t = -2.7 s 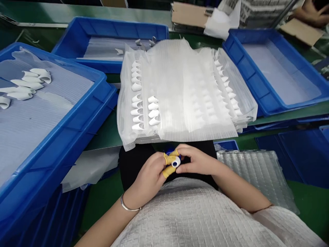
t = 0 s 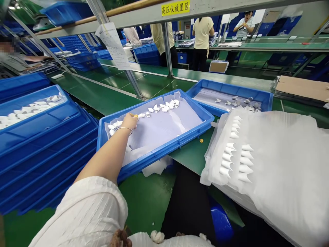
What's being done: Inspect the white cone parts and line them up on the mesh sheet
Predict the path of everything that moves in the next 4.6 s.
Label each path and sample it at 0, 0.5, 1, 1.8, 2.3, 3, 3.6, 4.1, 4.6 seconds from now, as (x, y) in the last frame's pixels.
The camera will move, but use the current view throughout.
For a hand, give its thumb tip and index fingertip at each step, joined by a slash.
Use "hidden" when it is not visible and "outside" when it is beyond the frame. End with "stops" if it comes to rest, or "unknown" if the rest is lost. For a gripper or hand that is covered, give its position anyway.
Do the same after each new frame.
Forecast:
white cone part: hidden (207, 179) (247, 221) (245, 218) (245, 221) (263, 229) (258, 240) (256, 233) (255, 234)
white cone part: hidden (196, 179) (242, 231) (245, 235) (243, 241) (235, 223) (240, 232) (238, 229) (238, 229)
white cone part: hidden (193, 191) (242, 243) (244, 246) (240, 246) (237, 239) hidden hidden hidden
left hand: (139, 115)/(136, 115) (203, 163)/(211, 167) (257, 220)/(243, 203) (257, 225)/(245, 202) (252, 226)/(242, 200) (252, 230)/(244, 217) outside/(252, 237) (258, 246)/(247, 231) (257, 246)/(247, 232)

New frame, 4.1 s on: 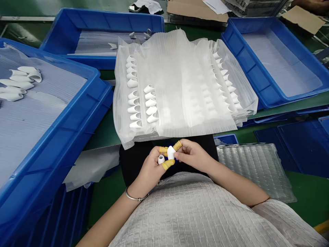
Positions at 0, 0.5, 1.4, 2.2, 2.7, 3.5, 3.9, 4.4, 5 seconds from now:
right hand: (174, 154)/(175, 153) (173, 156)/(176, 154) (173, 156)/(176, 152) (174, 156)/(176, 153) (169, 157)/(174, 151) (175, 153)/(174, 152) (176, 156)/(173, 147) (170, 157)/(172, 151) (177, 146)/(176, 153)

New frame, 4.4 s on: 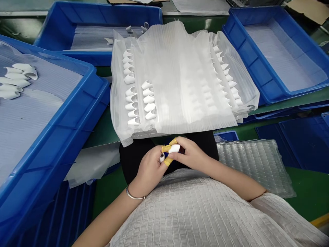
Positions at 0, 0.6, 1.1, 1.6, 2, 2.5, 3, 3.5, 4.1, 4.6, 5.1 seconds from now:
right hand: (169, 154)/(171, 148) (176, 143)/(176, 150) (171, 151)/(175, 150) (179, 137)/(181, 148) (172, 153)/(171, 147) (172, 154)/(171, 144) (173, 156)/(170, 145) (173, 154)/(171, 149) (173, 153)/(172, 150) (173, 147)/(176, 153) (169, 152)/(173, 152)

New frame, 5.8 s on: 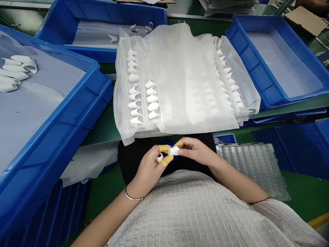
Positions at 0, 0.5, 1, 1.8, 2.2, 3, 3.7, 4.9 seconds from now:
white cone part: (174, 151) (175, 151) (175, 149) (174, 154) (187, 152) (147, 70) stops
white cone part: (160, 157) (161, 159) (161, 159) (162, 162) (153, 157) (149, 158) (158, 151) (174, 147)
white cone part: hidden hidden hidden hidden hidden (149, 164) (156, 163) (165, 158)
left hand: (171, 155)/(169, 150) (172, 156)/(172, 152) (173, 156)/(170, 156) (173, 159)/(170, 163) (167, 153)/(166, 148) (149, 149)/(154, 145) (162, 153)/(163, 140) (176, 155)/(173, 143)
right hand: (177, 152)/(177, 151) (176, 156)/(175, 147) (173, 152)/(174, 148) (175, 149)/(176, 154) (193, 150)/(194, 152) (151, 66)/(152, 72) (166, 158)/(167, 158) (178, 147)/(178, 148)

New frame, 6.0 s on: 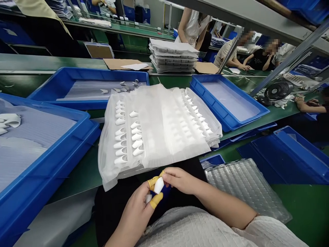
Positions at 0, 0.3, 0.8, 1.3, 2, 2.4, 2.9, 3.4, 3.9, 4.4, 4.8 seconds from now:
left hand: (162, 191)/(161, 186) (160, 192)/(159, 184) (158, 192)/(157, 185) (158, 191)/(154, 194) (161, 193)/(157, 185) (163, 195)/(159, 191) (162, 193)/(157, 188) (160, 194)/(152, 196) (160, 195)/(151, 199) stops
right hand: (161, 176)/(163, 184) (158, 186)/(161, 184) (161, 190)/(157, 183) (155, 195)/(160, 187) (162, 186)/(166, 189) (155, 193)/(167, 188) (162, 176)/(166, 185) (160, 184)/(164, 184) (161, 188)/(165, 185) stops

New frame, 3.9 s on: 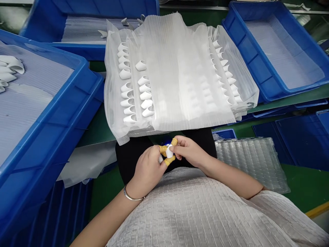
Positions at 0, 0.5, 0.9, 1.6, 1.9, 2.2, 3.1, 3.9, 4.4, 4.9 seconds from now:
left hand: (169, 156)/(161, 158) (171, 156)/(161, 158) (171, 157)/(160, 159) (174, 158)/(165, 156) (174, 160)/(168, 156) (173, 159)/(168, 154) (171, 154)/(166, 156) (170, 154)/(166, 154) (171, 155)/(170, 150) (172, 155)/(171, 152)
right hand: (171, 151)/(175, 149) (170, 150)/(175, 149) (170, 152)/(174, 150) (169, 152)/(175, 150) (172, 137)/(175, 148) (178, 133)/(178, 144) (171, 153)/(171, 144) (175, 152)/(172, 145) (175, 147)/(174, 149) (176, 150)/(171, 146)

